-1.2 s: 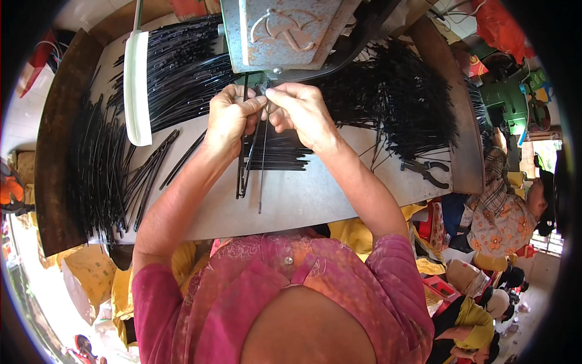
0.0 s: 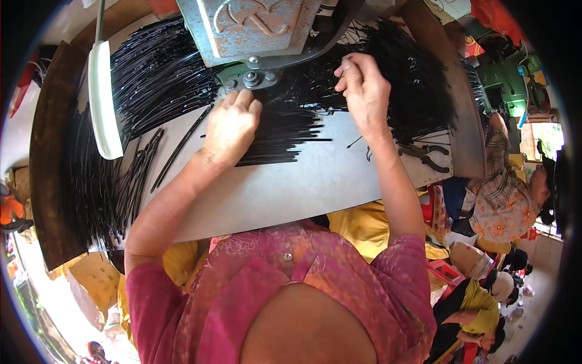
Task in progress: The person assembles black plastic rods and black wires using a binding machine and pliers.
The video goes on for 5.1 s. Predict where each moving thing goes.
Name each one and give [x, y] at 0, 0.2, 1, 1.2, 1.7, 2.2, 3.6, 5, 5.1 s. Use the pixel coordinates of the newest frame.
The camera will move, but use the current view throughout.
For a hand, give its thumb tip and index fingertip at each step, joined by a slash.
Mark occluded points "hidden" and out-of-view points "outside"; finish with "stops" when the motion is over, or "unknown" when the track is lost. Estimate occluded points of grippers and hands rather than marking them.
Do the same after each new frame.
black plastic rod: hidden hidden [217, 97] [218, 96] [218, 96] [264, 101] [222, 95] [244, 78] [244, 75]
thin black wire: [344, 69] [331, 81] [292, 71] [291, 71] [291, 72] [286, 93] [276, 104] hidden hidden
left hand: [249, 114]/[253, 107] [248, 112]/[249, 106] [226, 92]/[230, 84] [229, 92]/[233, 84] [227, 97]/[230, 83] [255, 95]/[258, 97] [232, 97]/[233, 79] [241, 94]/[248, 103] [227, 76]/[239, 87]
right hand: [345, 62]/[344, 63] [344, 62]/[339, 61] [292, 67]/[285, 65] [291, 68]/[284, 66] [291, 68]/[284, 67] [295, 86]/[291, 88] [263, 78]/[267, 93] [304, 62]/[294, 64] [304, 61]/[294, 62]

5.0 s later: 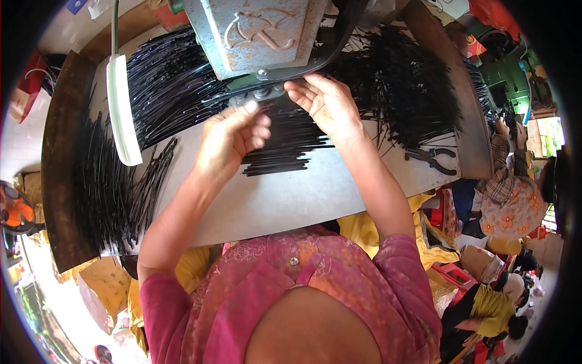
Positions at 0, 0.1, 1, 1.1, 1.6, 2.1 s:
black plastic rod: [255, 88] [254, 85] [241, 90] [242, 89] [240, 91] [246, 90]
left hand: [252, 103]/[259, 112] [239, 86]/[249, 96] [237, 85]/[246, 92] [236, 85]/[246, 93] [234, 89]/[244, 95] [227, 89]/[234, 92]

